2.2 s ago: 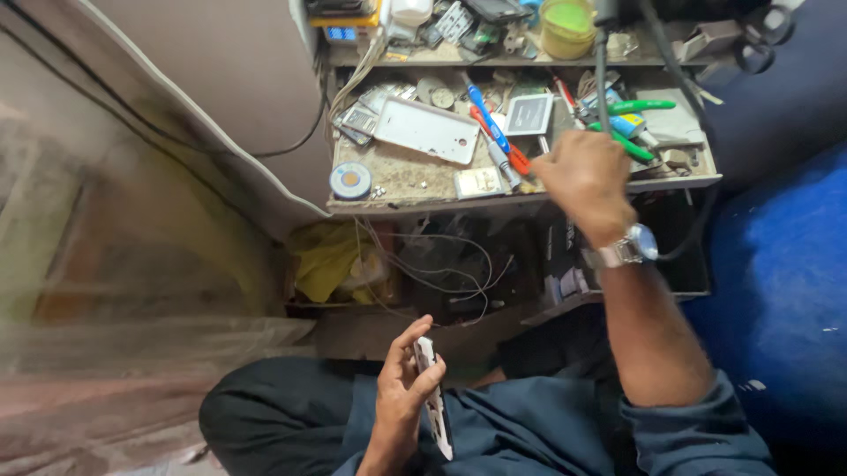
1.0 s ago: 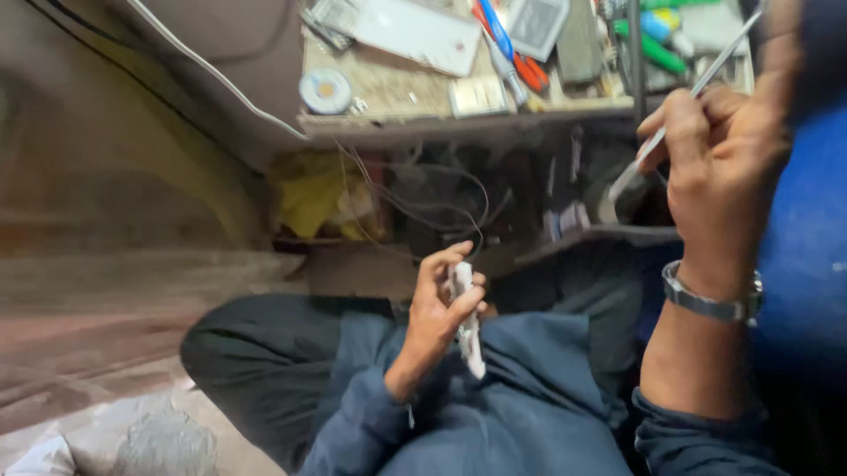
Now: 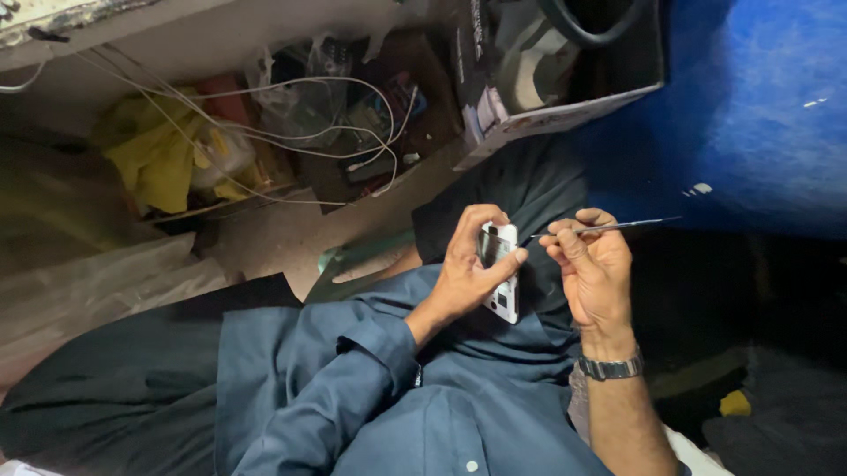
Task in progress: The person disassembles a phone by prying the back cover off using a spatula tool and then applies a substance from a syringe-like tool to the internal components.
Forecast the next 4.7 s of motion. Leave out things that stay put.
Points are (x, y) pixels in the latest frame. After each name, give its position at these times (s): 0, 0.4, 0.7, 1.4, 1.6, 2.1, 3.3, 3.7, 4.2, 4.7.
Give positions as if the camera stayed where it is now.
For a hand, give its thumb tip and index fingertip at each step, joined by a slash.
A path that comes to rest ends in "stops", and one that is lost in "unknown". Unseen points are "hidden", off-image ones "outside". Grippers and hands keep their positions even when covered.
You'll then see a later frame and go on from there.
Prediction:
white smartphone without back cover: (500, 272) (511, 287) (512, 287) (512, 287) (512, 287) (509, 288) stops
thin metal spatula: (603, 227) (617, 243) (627, 252) (611, 235) (612, 233) (603, 238) (597, 266) (598, 279) stops
left hand: (521, 255)/(503, 221) (531, 276)/(518, 242) (531, 275)/(518, 242) (529, 283)/(517, 241) (532, 283)/(521, 243) (525, 287)/(512, 247) (495, 276)/(501, 249) stops
right hand: (570, 229)/(577, 216) (570, 243)/(577, 237) (563, 247)/(577, 241) (559, 241)/(565, 236) (559, 241)/(566, 235) (549, 245)/(555, 239) (542, 261)/(551, 255) (535, 268)/(547, 262) stops

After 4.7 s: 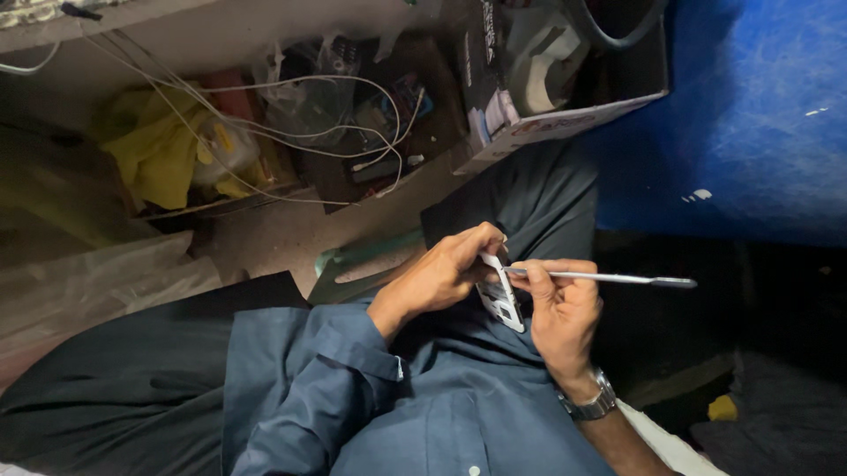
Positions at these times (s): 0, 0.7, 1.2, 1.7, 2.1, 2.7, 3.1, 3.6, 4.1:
thin metal spatula: (600, 276) (591, 268) (578, 247) (591, 274) (593, 293) (587, 283) (583, 319) (591, 283) (615, 274)
left hand: (493, 278)/(497, 248) (490, 278)/(492, 252) (483, 273)/(483, 255) (482, 271)/(478, 248) (486, 273)/(477, 248) (481, 273)/(478, 246) (480, 274)/(475, 248) (490, 279)/(484, 250) (527, 293)/(498, 225)
right hand: (533, 268)/(545, 262) (524, 267)/(533, 264) (525, 260)/(529, 255) (536, 277)/(540, 272) (539, 291)/(545, 286) (538, 286)/(542, 282) (524, 299)/(536, 295) (550, 283)/(548, 279) (571, 273)/(567, 268)

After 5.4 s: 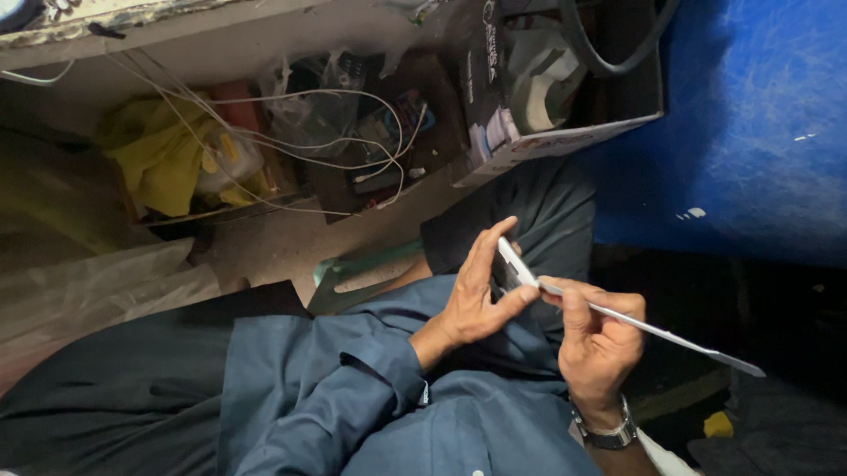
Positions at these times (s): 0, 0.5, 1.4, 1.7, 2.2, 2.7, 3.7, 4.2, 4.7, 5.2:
white smartphone without back cover: (513, 272) (514, 275) (519, 276) (521, 278) (522, 281) (528, 285) (522, 274) (530, 262) (545, 267) (529, 256)
thin metal spatula: (647, 328) (645, 314) (646, 313) (627, 333) (637, 283) (638, 295) (549, 276) (550, 281) (668, 321) (652, 336)
left hand: (536, 294)/(510, 220) (538, 301)/(507, 213) (540, 306)/(514, 222) (544, 306)/(513, 224) (545, 306)/(517, 229) (547, 314)/(524, 232) (536, 296)/(520, 256) (541, 316)/(531, 298) (565, 336)/(554, 308) (547, 317)/(542, 292)
right hand: (571, 292)/(588, 290) (573, 293)/(585, 289) (563, 287)/(576, 280) (550, 289)/(571, 290) (563, 273)/(570, 276) (563, 275)/(570, 273) (512, 296)/(534, 235) (529, 301)/(553, 253) (629, 309)/(619, 299) (584, 307)/(588, 302)

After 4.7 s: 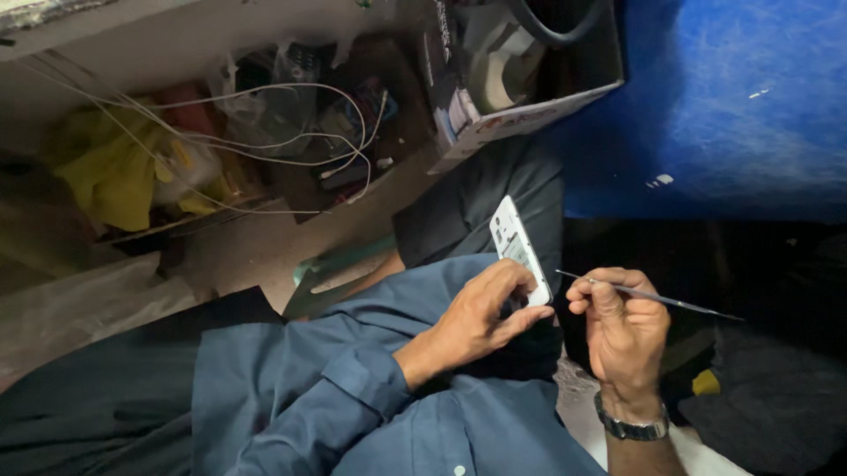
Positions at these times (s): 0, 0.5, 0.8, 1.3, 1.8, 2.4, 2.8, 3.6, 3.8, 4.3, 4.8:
white smartphone without back cover: (520, 251) (505, 241) stops
thin metal spatula: (646, 295) (631, 311) (625, 310) (619, 295) (627, 313) (595, 322) (599, 314) (612, 273) (619, 280) (605, 271) (601, 260)
left hand: (545, 318)/(532, 292) (528, 301)/(520, 276) (527, 299)/(519, 277) (526, 296)/(515, 277) (524, 297)/(516, 276) (524, 300)/(516, 279) (525, 296)/(516, 279) (523, 295)/(515, 276) (528, 306)/(511, 277) (527, 278)/(515, 272) (518, 263)/(513, 267)
right hand: (607, 286)/(597, 276) (563, 288)/(566, 282) (557, 289)/(560, 286) (557, 285)/(555, 284) (558, 285)/(562, 282) (540, 284)/(549, 284) (540, 281)/(550, 283) (553, 262)/(551, 263) (559, 267)/(558, 266) (541, 251)/(547, 253) (540, 251)/(539, 252)

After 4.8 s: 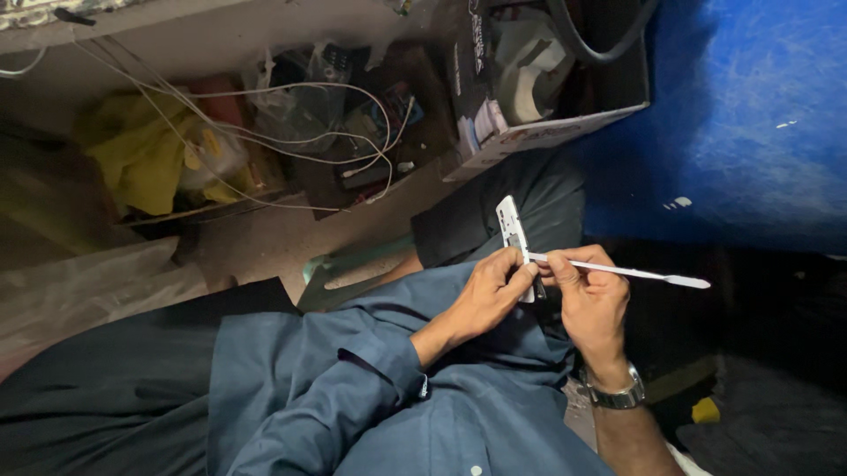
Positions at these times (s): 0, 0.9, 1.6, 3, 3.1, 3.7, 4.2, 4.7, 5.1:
thin metal spatula: (617, 270) (604, 276) (611, 251) (607, 247) (609, 238) (610, 244) (601, 243) (596, 226) (595, 211)
left hand: (534, 268)/(527, 273) (534, 276)/(522, 279) (536, 275)/(530, 277) (534, 261)/(521, 265) (535, 260)/(522, 265) (534, 261)/(521, 266) (534, 261)/(521, 266) (536, 256)/(523, 261) (535, 253)/(534, 242)
right hand: (557, 258)/(554, 259) (545, 254)/(552, 257) (552, 242)/(551, 244) (547, 232)/(547, 229) (549, 230)/(545, 229) (550, 229)/(546, 226) (539, 224)/(540, 223) (538, 215)/(536, 216) (536, 208)/(532, 211)

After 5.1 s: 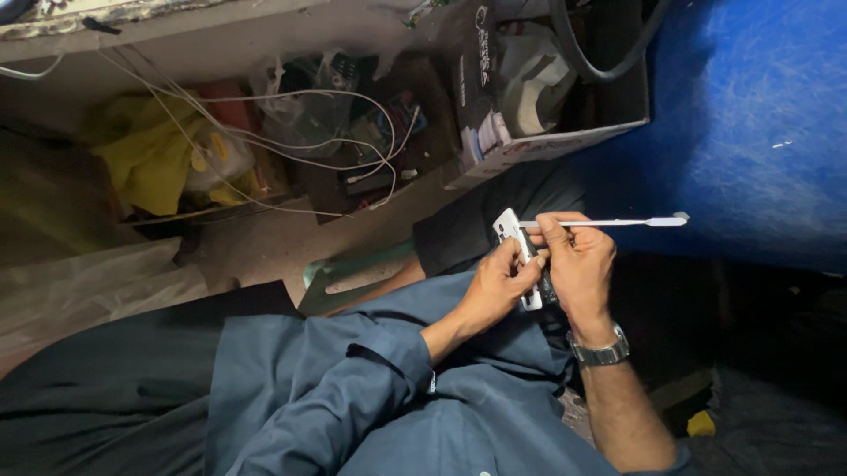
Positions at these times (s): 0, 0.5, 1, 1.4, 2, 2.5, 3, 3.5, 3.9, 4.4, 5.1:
white smartphone without back cover: (520, 259) (519, 257) (515, 256) (517, 258) (517, 258) (518, 256) (549, 258) (549, 256) (545, 255) stops
thin metal spatula: (601, 222) (595, 218) (574, 207) (567, 197) (576, 187) (598, 259) (588, 278) (587, 283) (587, 285) (594, 295) (611, 299)
left hand: (539, 262)/(538, 251) (537, 260)/(527, 260) (532, 257)/(519, 262) (534, 261)/(521, 264) (535, 257)/(531, 250) (534, 262)/(520, 268) (558, 311)/(546, 288) (565, 310)/(540, 206) (550, 294)/(538, 207) (528, 294)/(551, 209) (536, 285)/(578, 261)
right hand: (542, 217)/(537, 220) (537, 213)/(537, 215) (526, 211)/(532, 214) (526, 210)/(531, 216) (525, 199)/(523, 205) (558, 235)/(550, 225) (576, 279)/(540, 232) (577, 275)/(537, 233) (568, 276)/(539, 238) (554, 297)/(543, 226) (595, 279)/(554, 261)

